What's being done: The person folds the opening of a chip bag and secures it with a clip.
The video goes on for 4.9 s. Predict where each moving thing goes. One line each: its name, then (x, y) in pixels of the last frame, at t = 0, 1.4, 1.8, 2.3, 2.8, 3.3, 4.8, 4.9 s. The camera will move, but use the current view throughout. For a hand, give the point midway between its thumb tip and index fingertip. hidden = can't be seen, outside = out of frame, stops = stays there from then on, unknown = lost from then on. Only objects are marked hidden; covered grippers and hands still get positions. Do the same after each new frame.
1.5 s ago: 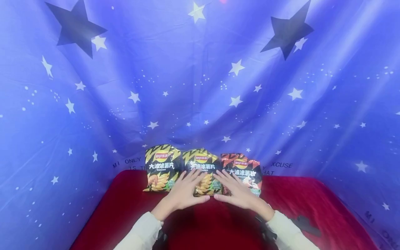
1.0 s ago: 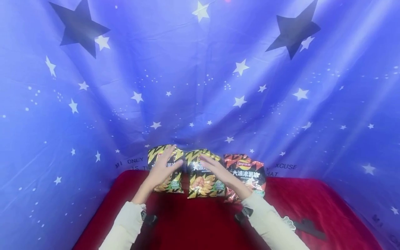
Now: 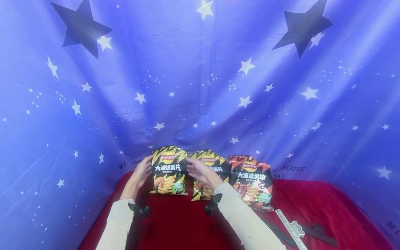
yellow and black chip bag: (169, 171) (167, 173) (166, 175) (168, 171) (181, 175) (199, 187) (210, 201) (209, 201)
left hand: (156, 157) (153, 164) (153, 164) (156, 157) (168, 161) (185, 173) (198, 185) (199, 182)
right hand: (191, 160) (189, 167) (188, 169) (193, 167) (207, 173) (226, 184) (237, 195) (237, 195)

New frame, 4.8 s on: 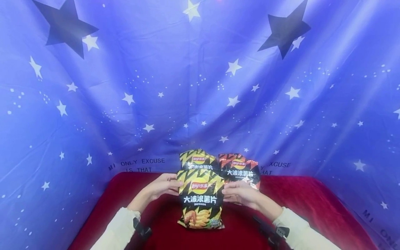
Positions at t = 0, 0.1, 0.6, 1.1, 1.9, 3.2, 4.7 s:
left hand: (189, 184) (190, 181) (197, 171) (212, 171) (212, 173) (211, 173) (207, 174)
right hand: (227, 193) (227, 192) (222, 181) (217, 178) (217, 179) (220, 181) (225, 186)

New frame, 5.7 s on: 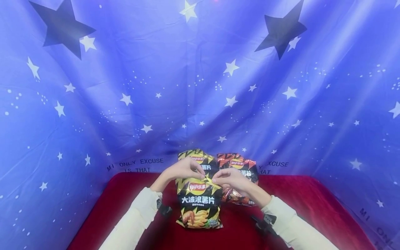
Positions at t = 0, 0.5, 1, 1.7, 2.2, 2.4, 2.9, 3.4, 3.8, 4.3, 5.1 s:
right hand: (217, 181) (214, 181) (213, 181) (213, 183) (215, 185) (217, 186) (220, 187) (221, 188) (222, 188) (223, 187) (225, 186)

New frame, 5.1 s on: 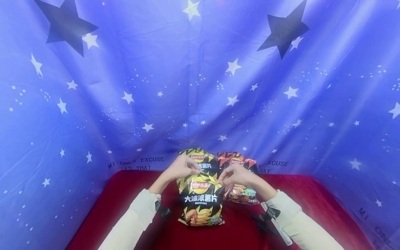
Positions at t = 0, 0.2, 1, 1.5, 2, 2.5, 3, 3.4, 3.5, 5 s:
right hand: (226, 185) (226, 184) (226, 184) (240, 196) (260, 218) (262, 224) (261, 223) stops

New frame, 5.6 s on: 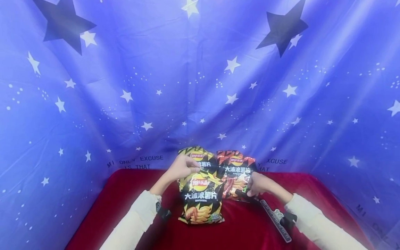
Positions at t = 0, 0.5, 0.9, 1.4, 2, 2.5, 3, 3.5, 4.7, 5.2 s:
black bag clip: (249, 199) (241, 183) (236, 169) (234, 168) (229, 168) (222, 172) (220, 175) (217, 174) stops
right hand: (254, 194) (250, 180) (246, 168) (244, 164) (238, 163) (230, 167) (227, 169) (225, 169) (221, 169) (221, 169)

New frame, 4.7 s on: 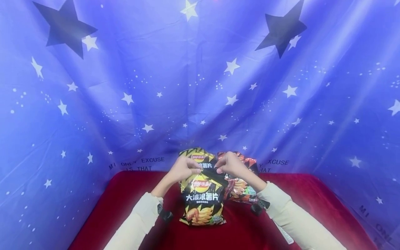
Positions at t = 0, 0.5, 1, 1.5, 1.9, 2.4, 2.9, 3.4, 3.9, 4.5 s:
left hand: (206, 171) (207, 170) (206, 170) (206, 170) (207, 170) (206, 171) (202, 165) (185, 175) (187, 183) (188, 180)
right hand: (222, 170) (222, 170) (221, 171) (221, 171) (221, 171) (224, 175) (225, 186) stops

